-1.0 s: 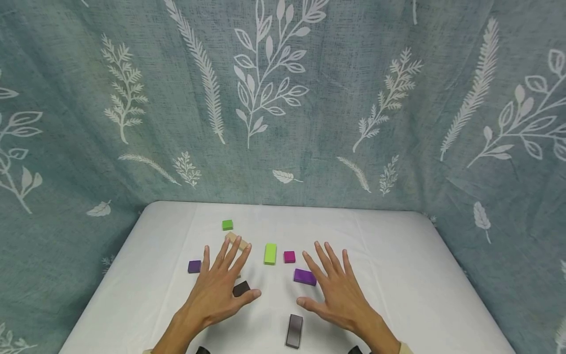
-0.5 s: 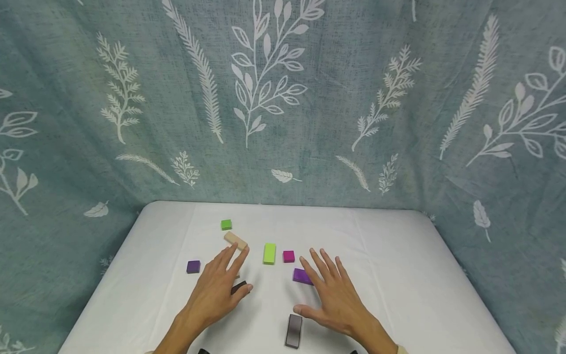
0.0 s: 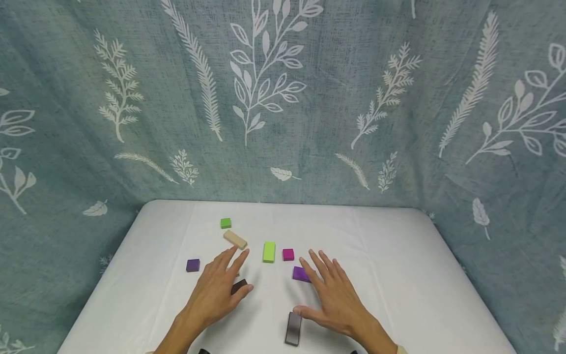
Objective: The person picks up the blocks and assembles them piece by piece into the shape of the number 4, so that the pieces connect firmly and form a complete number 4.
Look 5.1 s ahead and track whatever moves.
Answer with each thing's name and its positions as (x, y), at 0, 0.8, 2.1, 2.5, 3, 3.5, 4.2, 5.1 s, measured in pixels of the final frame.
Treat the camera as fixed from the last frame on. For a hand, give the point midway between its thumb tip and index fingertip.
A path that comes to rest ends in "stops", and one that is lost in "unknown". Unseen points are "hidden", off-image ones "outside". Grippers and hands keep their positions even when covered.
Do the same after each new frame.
dark brown rectangular block: (239, 287) (239, 287) (239, 287) (239, 287) (239, 287) (239, 292) (242, 295) (244, 297)
left hand: (258, 265) (257, 269) (251, 276) (249, 279) (246, 282) (248, 289) (251, 295) (253, 292)
right hand: (303, 279) (303, 287) (300, 307) (299, 311) (298, 312) (297, 315) (297, 317) (298, 321)

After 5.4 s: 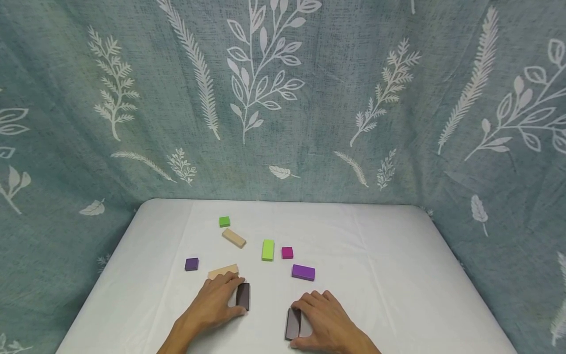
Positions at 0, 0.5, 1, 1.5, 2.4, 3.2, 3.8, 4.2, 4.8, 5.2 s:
dark brown rectangular block: (243, 296) (244, 296) (249, 293) (256, 293) (269, 294) (273, 294) stops
dark brown rectangular block: (293, 324) (292, 324) (290, 326) (285, 326) (279, 328) (277, 328) stops
left hand: (253, 290) (254, 291) (258, 289) (265, 288) (278, 289) stops
right hand: (299, 320) (299, 320) (296, 321) (292, 322) (286, 323) (283, 322) stops

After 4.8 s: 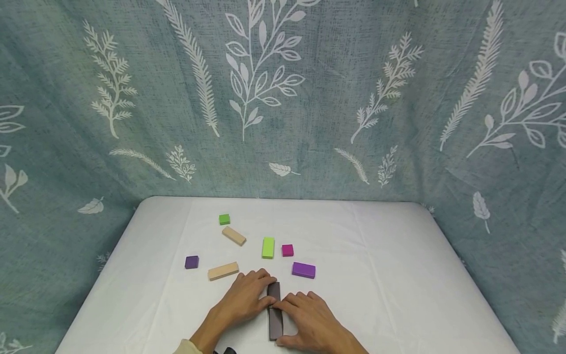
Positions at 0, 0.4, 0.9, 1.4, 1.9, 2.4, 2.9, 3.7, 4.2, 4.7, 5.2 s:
left hand: (283, 286) (282, 287) (283, 287) (283, 287) (283, 287) (283, 287) (282, 285) (283, 294) (283, 301) (284, 304) (283, 306)
right hand: (281, 317) (282, 318) (282, 317) (282, 319) (282, 319) (283, 319) (284, 314) (291, 303) (295, 294) (298, 283) (301, 276)

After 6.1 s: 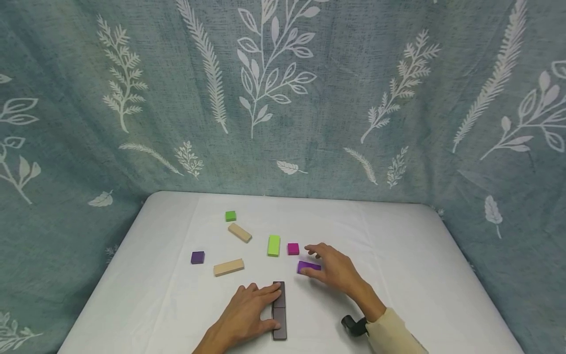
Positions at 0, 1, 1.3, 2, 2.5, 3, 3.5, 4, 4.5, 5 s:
small magenta square block: (293, 249) (293, 249) (293, 249) (293, 249) (291, 251) (288, 254) (283, 261) (280, 268) (279, 272) (278, 273)
right hand: (309, 257) (301, 248) (300, 247) (300, 248) (298, 249) (295, 252) (291, 258) (288, 264) (287, 267) (286, 269)

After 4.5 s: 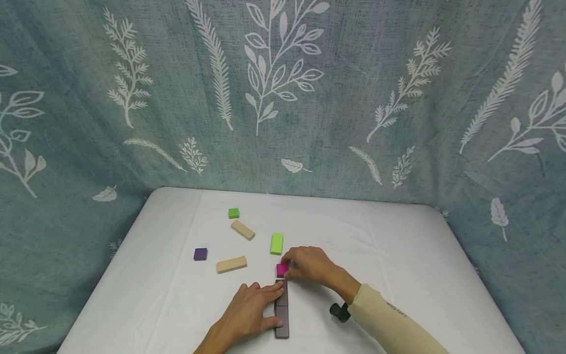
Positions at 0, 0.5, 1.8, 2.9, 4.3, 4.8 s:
right hand: (291, 266) (290, 268) (291, 268) (314, 268) (323, 266) (323, 266)

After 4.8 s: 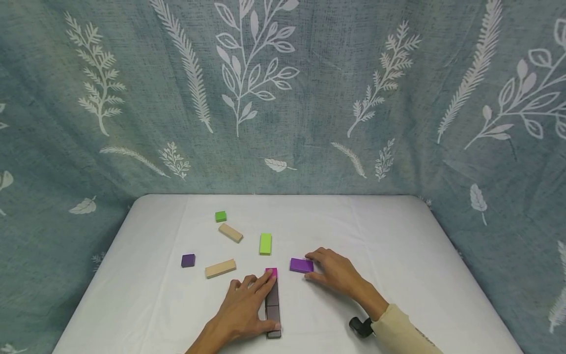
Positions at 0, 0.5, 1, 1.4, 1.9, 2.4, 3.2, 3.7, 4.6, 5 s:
purple rectangular block: (302, 265) (302, 265) (302, 265) (300, 265) (296, 268) (292, 271) stops
right hand: (311, 264) (308, 263) (308, 263) (307, 263) (303, 265) (300, 268) (296, 270) stops

